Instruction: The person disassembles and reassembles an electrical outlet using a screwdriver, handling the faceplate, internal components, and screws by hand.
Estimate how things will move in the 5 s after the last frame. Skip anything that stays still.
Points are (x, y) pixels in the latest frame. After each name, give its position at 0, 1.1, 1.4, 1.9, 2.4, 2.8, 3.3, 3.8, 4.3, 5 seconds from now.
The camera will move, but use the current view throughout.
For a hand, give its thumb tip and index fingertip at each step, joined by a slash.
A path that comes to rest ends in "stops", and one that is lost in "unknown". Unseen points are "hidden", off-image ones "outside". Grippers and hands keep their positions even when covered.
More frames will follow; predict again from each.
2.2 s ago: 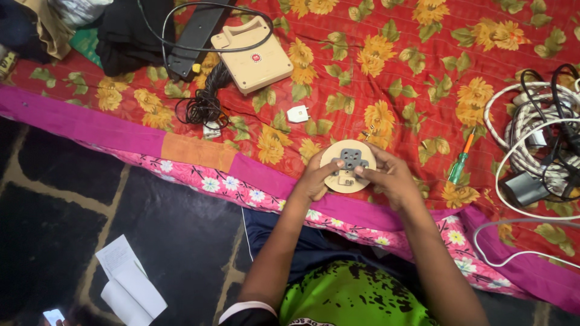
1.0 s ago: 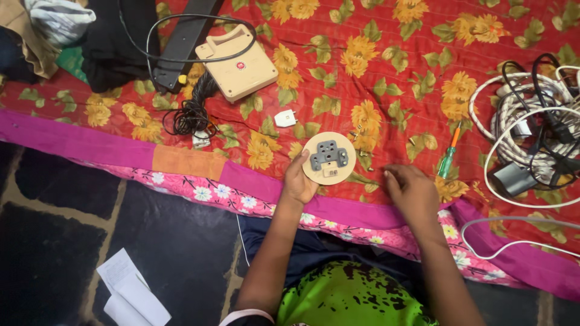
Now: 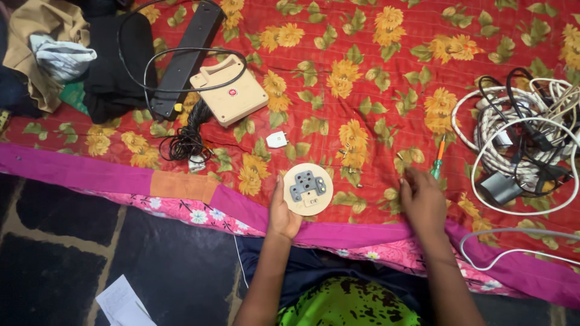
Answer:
round beige faceplate: (307, 189) (312, 188) (313, 187) (308, 182) (312, 185) (317, 191) (323, 180) stops
gray socket block: (306, 184) (310, 182) (311, 181) (308, 176) (312, 180) (317, 186) (323, 175) stops
small metal screw: (400, 156) hidden hidden hidden hidden hidden (410, 185) (395, 213) (388, 203) (362, 168)
left hand: (278, 178)/(297, 172) (309, 195)/(291, 165) (315, 219)/(297, 164) (312, 212)/(287, 169) (315, 214)/(290, 187) (321, 223)/(294, 197) (327, 211)/(304, 186) (327, 210)/(302, 164) (327, 211)/(307, 169) (325, 210)/(307, 173)
right hand: (402, 181)/(408, 169) (400, 165)/(403, 163) (406, 167)/(407, 157) (416, 166)/(417, 159) (418, 170)/(420, 164) (426, 171)/(429, 165) (420, 185)/(415, 178) (402, 217)/(402, 204) (400, 211)/(396, 203) (365, 166)/(363, 162)

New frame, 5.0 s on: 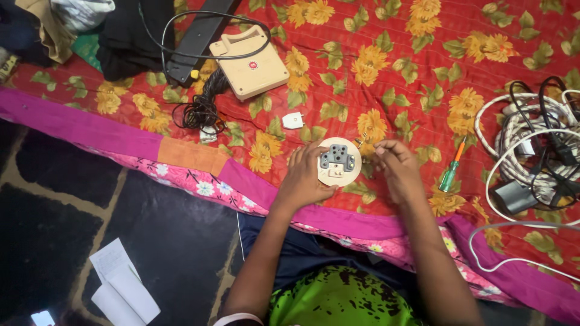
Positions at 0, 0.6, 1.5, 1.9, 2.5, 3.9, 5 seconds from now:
round beige faceplate: (338, 162) (339, 163) (338, 164) (338, 165) (332, 166) (350, 173) (348, 174)
gray socket block: (337, 156) (339, 157) (339, 159) (339, 159) (333, 160) (350, 167) (347, 168)
small metal screw: (379, 149) (365, 152) (363, 153) (374, 149) (406, 172) hidden (361, 141)
left hand: (336, 188)/(324, 148) (336, 189)/(326, 151) (336, 191)/(327, 153) (336, 191)/(327, 154) (333, 192)/(320, 154) (353, 210)/(329, 163) (349, 208)/(328, 158)
right hand: (383, 148)/(381, 143) (375, 151)/(366, 150) (372, 155)/(366, 152) (381, 153)/(377, 148) (412, 176)/(412, 170) (364, 160)/(362, 146) (374, 162)/(367, 146)

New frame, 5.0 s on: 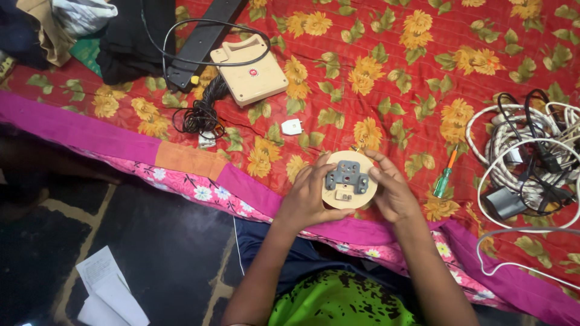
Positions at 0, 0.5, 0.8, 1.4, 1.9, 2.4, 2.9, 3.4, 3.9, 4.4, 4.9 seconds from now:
round beige faceplate: (348, 180) (345, 179) (342, 181) (342, 181) (341, 183) (341, 180) (340, 179) (340, 181) (339, 181) stops
gray socket block: (347, 175) (346, 175) (347, 179) (348, 180) (346, 182) (345, 179) (343, 179) (344, 182) (343, 182) (335, 181) (334, 179)
small metal screw: (360, 145) (360, 145) (360, 145) (360, 145) (360, 145) (358, 152) (357, 160) (365, 164) (365, 164) (351, 152) hidden
left hand: (350, 214)/(330, 165) (349, 204)/(337, 160) (336, 173)/(345, 155) (336, 181)/(346, 164) (335, 178)/(342, 162) (339, 172)/(340, 164) (334, 174)/(338, 165) (339, 176)/(339, 169) (339, 176)/(337, 169) (335, 178)/(332, 170) (330, 181)/(329, 164)
right hand: (374, 170)/(366, 154) (363, 170)/(367, 157) (358, 171)/(363, 160) (358, 172)/(364, 161) (358, 173)/(363, 162) (358, 153)/(359, 143) (359, 161)/(359, 153) (377, 167)/(370, 159) (378, 167)/(370, 160) (359, 153)/(352, 147) (349, 157)/(338, 155)

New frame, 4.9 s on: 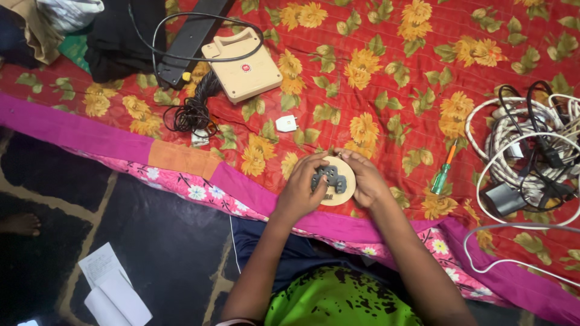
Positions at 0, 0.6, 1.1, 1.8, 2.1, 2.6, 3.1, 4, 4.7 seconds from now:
round beige faceplate: (332, 181) (332, 181) (329, 181) (328, 176) (328, 176) (330, 173) (334, 158) (332, 170) (331, 177)
gray socket block: (329, 177) (331, 179) (327, 172) (330, 170) (330, 170) (328, 166) (333, 164) hidden hidden
small metal screw: hidden hidden (360, 145) (383, 160) (393, 156) (412, 148) stops
small brass terminal pin: hidden hidden hidden (317, 163) (293, 160) (303, 159) (297, 153) (306, 158) (312, 164)
left hand: (325, 180)/(324, 162) (318, 175)/(321, 166) (335, 168)/(333, 155) (334, 157)/(333, 154) (292, 159)/(293, 157) (304, 158)/(300, 160) (290, 154)/(290, 149) (296, 156)/(296, 152) (312, 163)/(310, 160)
right hand: (345, 154)/(334, 152) (339, 155)/(334, 153) (367, 149)/(366, 142) (387, 163)/(387, 159) (396, 164)/(403, 159) (347, 167)/(349, 167) (350, 175)/(358, 149) (359, 178)/(352, 170) (344, 189)/(342, 167)

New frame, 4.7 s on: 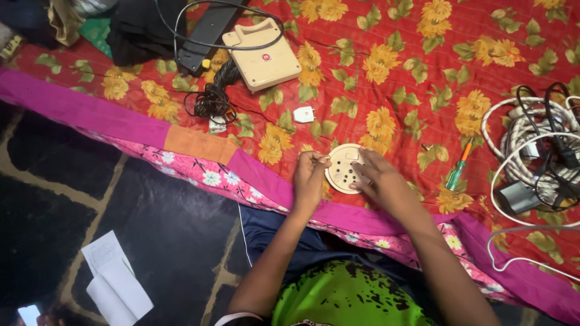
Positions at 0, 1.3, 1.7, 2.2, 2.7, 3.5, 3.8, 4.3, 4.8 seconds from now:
round beige faceplate: (348, 168) (357, 165) (373, 134) (343, 152) stops
gray socket block: hidden hidden (350, 173) (350, 173) (359, 163) (356, 137) (358, 136) (346, 132) (341, 136)
small brass terminal pin: (324, 159) (323, 157) (319, 157) (322, 162) hidden hidden (341, 148) hidden hidden
left hand: (323, 158)/(321, 156) (323, 158)/(322, 152) (316, 157)/(314, 153) (310, 160)/(311, 157) (313, 134)/(308, 133) (354, 159)/(343, 151) (347, 151)/(345, 145) (333, 137)/(336, 140) (324, 136)/(327, 140)
right hand: (355, 186)/(354, 164) (350, 196)/(356, 162) (386, 136)/(383, 134) (357, 156)/(368, 147) (360, 176)/(370, 155) (367, 136)/(358, 134) (367, 136)/(359, 132) (367, 130)/(364, 113) (351, 153)/(355, 134)

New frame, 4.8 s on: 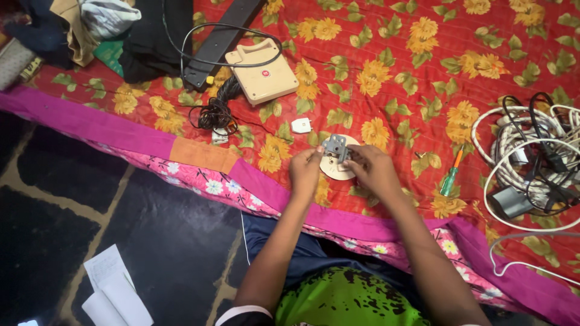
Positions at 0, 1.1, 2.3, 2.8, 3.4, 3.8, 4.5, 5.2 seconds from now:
gray socket block: (336, 148) (348, 144) (341, 150) (340, 150) (338, 153) (338, 155) (338, 152) (333, 148)
left hand: (321, 148)/(323, 152) (321, 161)/(320, 149) (324, 158)/(327, 151) (323, 157)/(326, 151) (320, 155)/(325, 150) (321, 155)/(326, 151) (322, 158)/(324, 154) (321, 161)/(325, 155)
right hand: (346, 164)/(350, 146) (361, 158)/(365, 142) (352, 163)/(357, 148) (350, 166)/(356, 152) (345, 172)/(351, 157) (343, 173)/(350, 159) (345, 172)/(352, 159) (328, 165)/(324, 155)

